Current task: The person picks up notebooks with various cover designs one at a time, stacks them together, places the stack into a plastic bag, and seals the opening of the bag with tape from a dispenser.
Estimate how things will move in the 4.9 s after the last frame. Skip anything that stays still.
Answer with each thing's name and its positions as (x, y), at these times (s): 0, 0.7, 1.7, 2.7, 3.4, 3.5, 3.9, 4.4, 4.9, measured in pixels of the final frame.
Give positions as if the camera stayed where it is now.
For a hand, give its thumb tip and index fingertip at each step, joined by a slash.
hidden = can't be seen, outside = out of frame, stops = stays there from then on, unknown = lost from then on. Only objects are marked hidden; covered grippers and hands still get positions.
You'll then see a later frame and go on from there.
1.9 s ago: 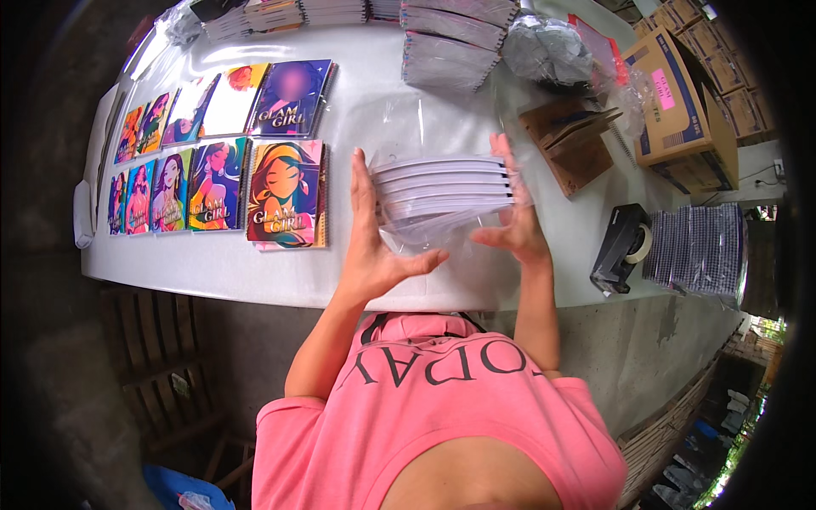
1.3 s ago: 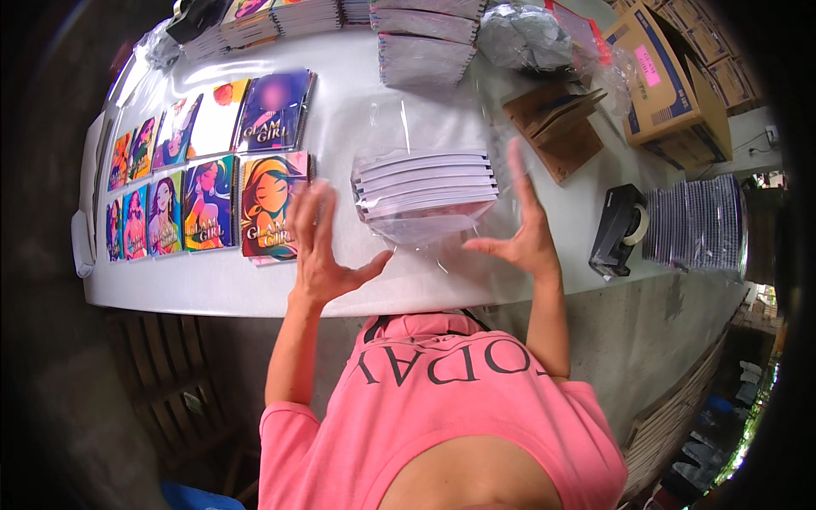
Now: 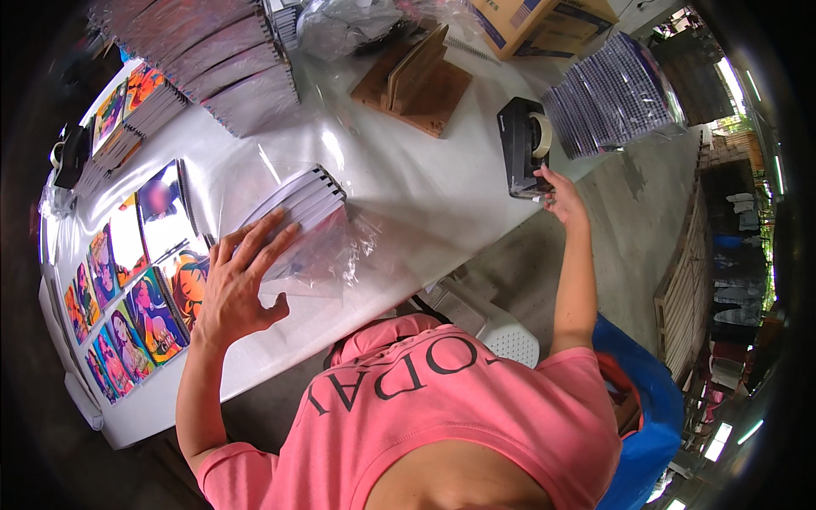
stack of spiral notebooks in clear plastic bag: (296, 227) (289, 227) (286, 227) (294, 226) (282, 223) (284, 224) (292, 215) (286, 220) (276, 222)
left hand: (274, 299)/(294, 229) (281, 302)/(308, 239) (316, 268)/(277, 226) (269, 199)/(230, 169) (282, 252)/(288, 233) (284, 256)/(293, 241) (281, 245)/(293, 241) (284, 250)/(292, 243) (288, 244)/(278, 241)
right hand: (541, 168)/(537, 175) (338, 201)/(310, 138) (322, 219)/(313, 199) (290, 169)/(295, 169) (405, 228)/(381, 214) (503, 173)/(509, 147) (543, 162)/(535, 172) (545, 218)/(552, 222) (341, 167)/(315, 181)

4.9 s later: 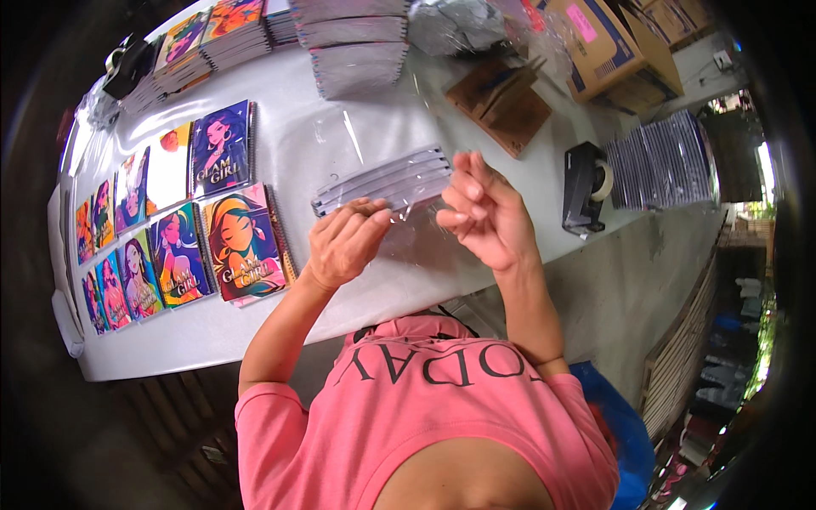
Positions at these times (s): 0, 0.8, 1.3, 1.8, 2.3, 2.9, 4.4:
left hand: (382, 215)/(384, 208) (391, 216)/(378, 229) (390, 231)/(388, 224) (397, 219)/(382, 229) (385, 218)/(374, 227) (389, 222)/(383, 230) (444, 183)/(441, 95)
right hand: (486, 160)/(454, 164) (661, 497)/outside (417, 255)/(420, 259) (656, 284)/(634, 352) outside (522, 447)/(503, 434) (356, 306)/(345, 294)

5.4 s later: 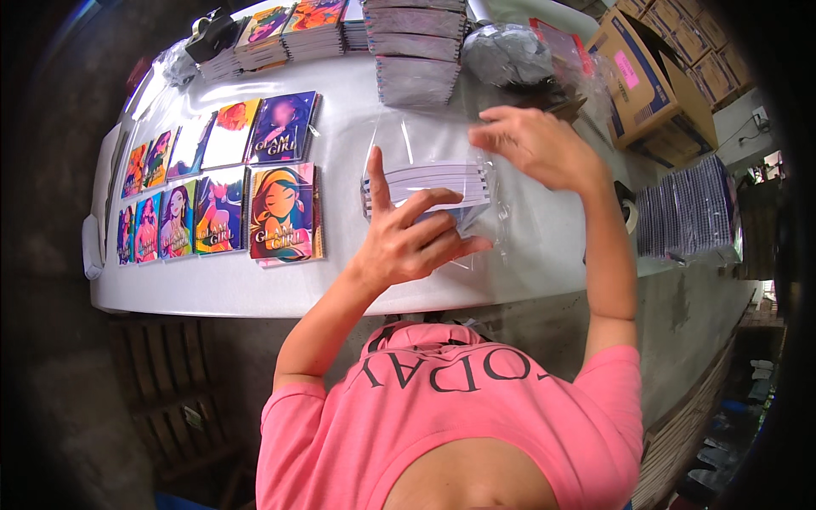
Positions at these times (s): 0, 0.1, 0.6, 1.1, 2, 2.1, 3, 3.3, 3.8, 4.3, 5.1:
left hand: (478, 232)/(442, 238) (471, 241)/(436, 255) (436, 153)/(418, 82) (310, 218)/(316, 186) (365, 254)/(436, 203) (363, 252)/(437, 202) (366, 249)/(440, 204) (368, 248)/(445, 203) (421, 216)/(435, 200) (418, 196)/(404, 159) (420, 184)/(423, 159)
right hand: (476, 164)/(482, 149) (503, 95)/(502, 74) (482, 236)/(485, 185) (461, 250)/(424, 227) (566, 142)/(560, 131) (617, 205)/(618, 202) (587, 221)/(587, 201) (463, 172)/(452, 104) (454, 189)/(451, 168) (445, 195)/(465, 121) (451, 173)/(436, 161)

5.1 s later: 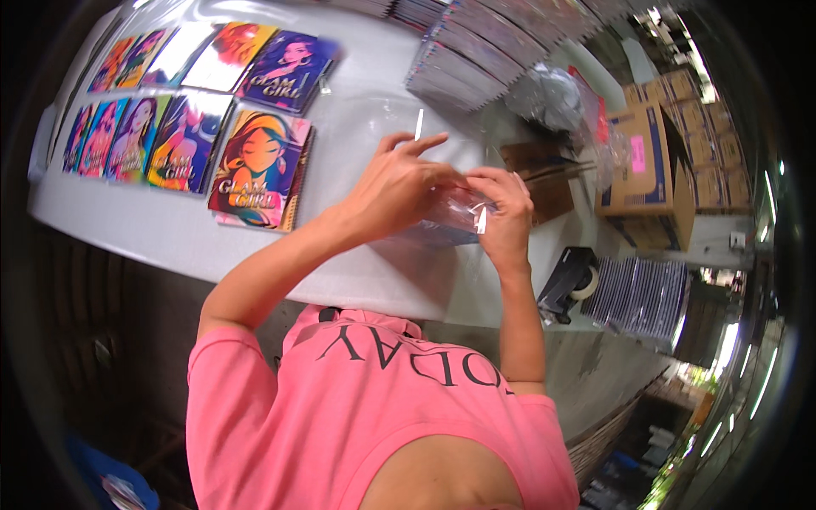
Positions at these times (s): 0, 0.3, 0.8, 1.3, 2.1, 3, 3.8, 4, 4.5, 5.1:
stack of spiral notebooks in clear plastic bag: (446, 214) (430, 211) (418, 202) (413, 201) (435, 213) (440, 248) (690, 323) (693, 321) (678, 308) (678, 308)
notebook with orange-headband girl cover: (259, 163) (259, 163) (259, 163) (259, 163) (259, 163) (259, 163) (259, 163) (259, 163) (259, 163) (276, 161)
left hand: (438, 199)/(451, 175) (419, 229)/(444, 218) (413, 225)/(430, 229) (414, 227)/(422, 231) (416, 237)/(441, 229) (402, 210)/(428, 196) (696, 306)/(703, 280) (698, 313)/(704, 291) (606, 229)/(629, 189) (141, 221)/(138, 206)
right hand: (468, 197)/(461, 181) (474, 267)/(460, 241) (568, 305)/(555, 306) (540, 336)/(543, 332) (439, 238)/(416, 249) (551, 279)/(521, 255) (556, 406)/(553, 401) (572, 380)/(568, 375) (570, 327)/(561, 321) (245, 215)/(250, 180)

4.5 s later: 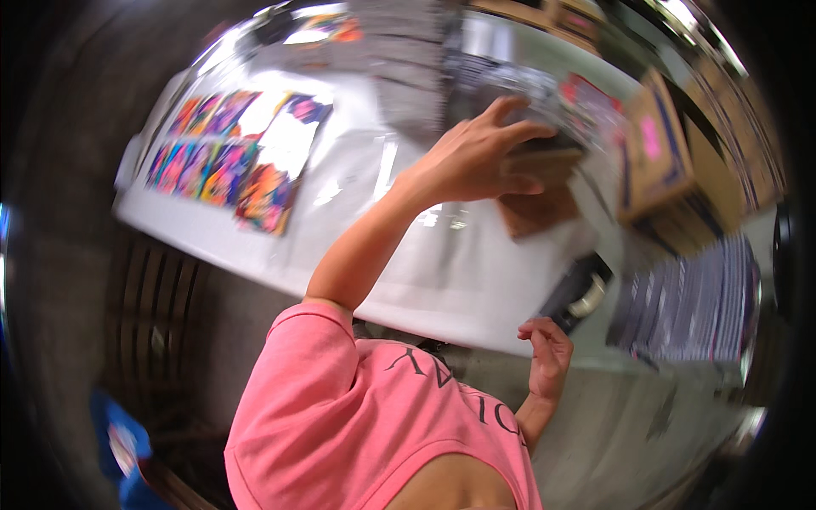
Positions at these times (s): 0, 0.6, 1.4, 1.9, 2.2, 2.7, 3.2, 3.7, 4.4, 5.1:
notebook with orange-headband girl cover: (268, 198) (287, 188) (182, 262) (202, 249) (202, 227) (193, 224) (191, 224) (187, 221) hidden hidden
notebook with purple and teal cover, pink-faced girl: (229, 173) (229, 173) (234, 168) (159, 147) (194, 256) (202, 242) (200, 244) (189, 242) (193, 250) (198, 251)
notebook with purple and teal cover, pink-faced girl: hidden hidden hidden (204, 176) (204, 176) (236, 176) (223, 188) (235, 201) stops
notebook with green cover, purple-haired girl: (198, 170) (198, 170) (198, 170) (198, 170) (198, 170) (198, 170) (198, 170) (205, 165) (178, 226) (186, 207)
notebook with green cover, purple-haired girl: hidden hidden hidden hidden hidden hidden hidden hidden (188, 168) (211, 183)
left hand: (532, 185)/(543, 126) (191, 217)/(193, 210) (166, 273)/(176, 254) (171, 252)/(192, 242) (183, 257)/(198, 252) (201, 245)/(183, 242) (198, 246)/(188, 243) (189, 247)/(183, 246) (184, 252)/(189, 243) (191, 212)/(180, 196)
right hand: (536, 335)/(527, 328) (266, 227)/(270, 202) (223, 202)/(230, 177) (188, 144)/(183, 142) (215, 217)/(205, 217) (254, 177)/(280, 138) (233, 175)/(232, 178) (208, 192)/(207, 177) (237, 175)/(254, 159) (267, 170)/(279, 154)

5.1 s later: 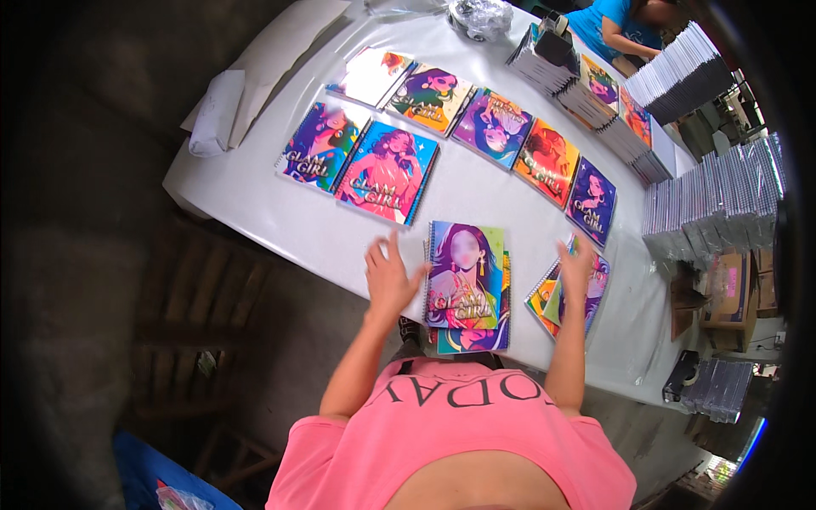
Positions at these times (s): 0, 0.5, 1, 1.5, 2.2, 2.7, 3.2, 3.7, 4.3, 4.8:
notebook with green cover, purple-haired girl: (580, 287) (593, 268) (593, 268) (593, 268) (593, 268) (593, 268) (593, 268) hidden hidden hidden
notebook with blue cover, pink girl: (388, 172) (389, 172) (418, 210) (579, 300) (579, 300) (579, 300) (579, 300) hidden hidden hidden
notebook with blue cover, pink girl: hidden hidden (481, 263) (519, 253) stops
notebook with dark multicolour cover, dark-haired girl: (323, 145) (323, 145) (323, 145) (323, 145) (329, 176) (399, 191) (473, 266) stops
notebook with dark multicolour cover, dark-haired girl: hidden hidden hidden hidden hidden (508, 230) (633, 299) (575, 295) stops
notebook with orange ponytail girl cover: (371, 75) (371, 75) (371, 75) (371, 75) (371, 75) (371, 75) (371, 75) (371, 75) (360, 89) (391, 125)
left hand: (418, 264)/(391, 229) (383, 190)/(349, 156) (383, 172)/(381, 160) (540, 267)/(550, 227) (330, 202)/(302, 188) (344, 228)/(342, 210) (427, 286)/(399, 256) (360, 115)/(339, 98) (342, 105)/(331, 104) (346, 179)/(332, 153)
right hand: (556, 244)/(573, 231) (403, 157)/(406, 155) (502, 260)/(512, 247) (611, 337)/(625, 328) (366, 166)/(374, 164) (540, 256)/(546, 225) (634, 325)/(640, 308) (580, 303)/(587, 287) (562, 273)/(561, 258) (470, 174)/(454, 153)

